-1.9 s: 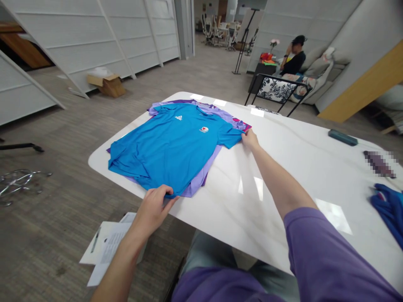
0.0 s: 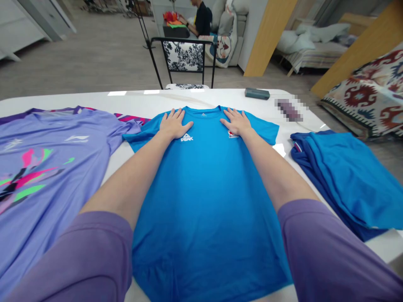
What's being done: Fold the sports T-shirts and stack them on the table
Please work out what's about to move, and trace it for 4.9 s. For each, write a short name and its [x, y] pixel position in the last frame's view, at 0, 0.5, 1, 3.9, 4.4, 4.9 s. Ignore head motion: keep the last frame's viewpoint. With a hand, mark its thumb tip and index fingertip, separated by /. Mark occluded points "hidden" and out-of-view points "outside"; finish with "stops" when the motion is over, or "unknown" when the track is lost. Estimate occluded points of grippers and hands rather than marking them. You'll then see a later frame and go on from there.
bright blue sports T-shirt: [208, 189] [216, 229] [210, 253] [215, 222] [227, 285] [253, 215]
left hand: [193, 122]/[185, 110] [164, 279]/[175, 238] outside [125, 134]/[115, 132] unknown
right hand: [221, 120]/[229, 112] [265, 197]/[262, 172] [301, 283]/[304, 246] outside outside outside

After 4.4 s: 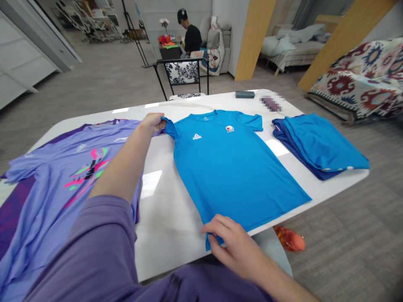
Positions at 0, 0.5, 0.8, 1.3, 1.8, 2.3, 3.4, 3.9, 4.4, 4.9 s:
bright blue sports T-shirt: [230, 166] [246, 166] [243, 166] [241, 159] [239, 156] [244, 161] [253, 167] [236, 170] [233, 169] [232, 164]
right hand: [212, 239]/[201, 236] [263, 218]/[258, 213] [252, 198]/[249, 195] [230, 229]/[221, 205] [235, 228]/[223, 208] [238, 237]/[227, 217] [309, 189]/[310, 189] [274, 211]/[269, 208] [270, 196]/[267, 190] [270, 194]/[267, 188]

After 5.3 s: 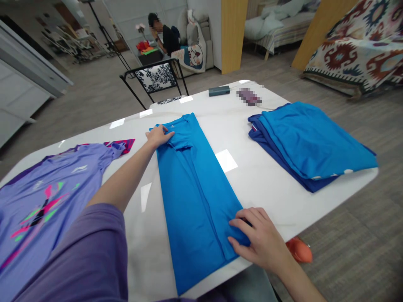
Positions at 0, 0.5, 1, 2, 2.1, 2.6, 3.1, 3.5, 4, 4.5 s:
bright blue sports T-shirt: [192, 191] [192, 192] [189, 194] [169, 257] [172, 261] outside [163, 214] [185, 188] [168, 198] [159, 240]
left hand: [174, 133]/[167, 133] [174, 132]/[168, 133] [186, 142]/[182, 131] outside outside outside [82, 189]/[92, 184] [173, 168]/[169, 155] [165, 213]/[164, 191] [149, 286]/[160, 278]
right hand: [232, 236]/[230, 226] [232, 238]/[230, 228] [230, 244]/[225, 227] [253, 295]/[237, 272] [262, 287]/[240, 280] outside [192, 154]/[194, 145] [184, 159]/[189, 147] [183, 190]/[186, 172] [228, 250]/[222, 249]

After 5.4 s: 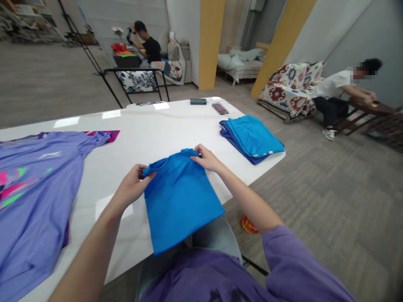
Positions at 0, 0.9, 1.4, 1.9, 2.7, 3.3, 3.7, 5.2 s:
bright blue sports T-shirt: [180, 197] [255, 136] stops
lavender T-shirt with neon print: [28, 193] [28, 193] [28, 193] outside outside [94, 208] [178, 176] [164, 170]
left hand: [158, 172]/[151, 171] [245, 122]/[242, 115] [234, 150]/[235, 141] [12, 270]/outside [11, 271]/[19, 269] [164, 234]/[162, 232] [198, 188]/[197, 176] [127, 238]/[130, 232]
right hand: [192, 158]/[194, 154] [253, 115]/[256, 109] unknown

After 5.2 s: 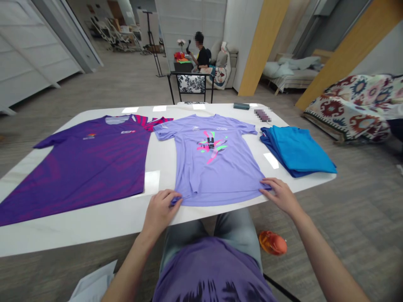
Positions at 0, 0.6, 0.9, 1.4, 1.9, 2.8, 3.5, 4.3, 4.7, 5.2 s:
lavender T-shirt with neon print: [213, 158] [215, 161] [215, 165] [216, 168] [214, 170] [214, 168] [216, 168] [213, 165] [226, 160] [232, 163]
left hand: [180, 200]/[181, 197] [167, 208]/[168, 207] [163, 217]/[164, 215] [164, 179]/[166, 172] [171, 144]/[170, 139] [177, 145]/[177, 134] [158, 137]/[147, 135] [159, 128]/[157, 130] [198, 107]/[194, 106] [216, 121]/[213, 121]
right hand: [262, 191]/[260, 183] [277, 187]/[275, 185] [283, 192]/[280, 189] [270, 171]/[268, 166] unknown

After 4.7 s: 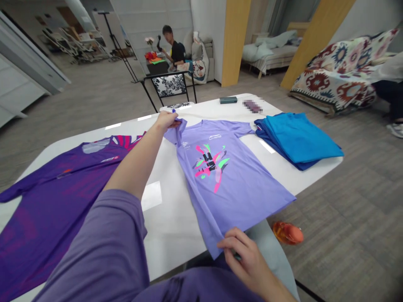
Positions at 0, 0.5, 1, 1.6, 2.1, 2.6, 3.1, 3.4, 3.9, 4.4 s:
left hand: [180, 115]/[176, 114] [205, 125]/[201, 125] [179, 133]/[177, 134] [184, 127]/[180, 130] [178, 130]/[177, 131] [177, 129]/[176, 130] [175, 128]/[175, 129] [174, 128]/[175, 128] [181, 129]/[180, 124] [218, 162]/[212, 149]
right hand: [228, 252]/[217, 249] [251, 228]/[246, 211] [208, 232]/[205, 216] [211, 235]/[204, 215] [206, 125]/[207, 123] [210, 122]/[211, 121] [205, 124]/[206, 124] [211, 120]/[212, 119] [212, 136]/[213, 134] [248, 174]/[247, 169]

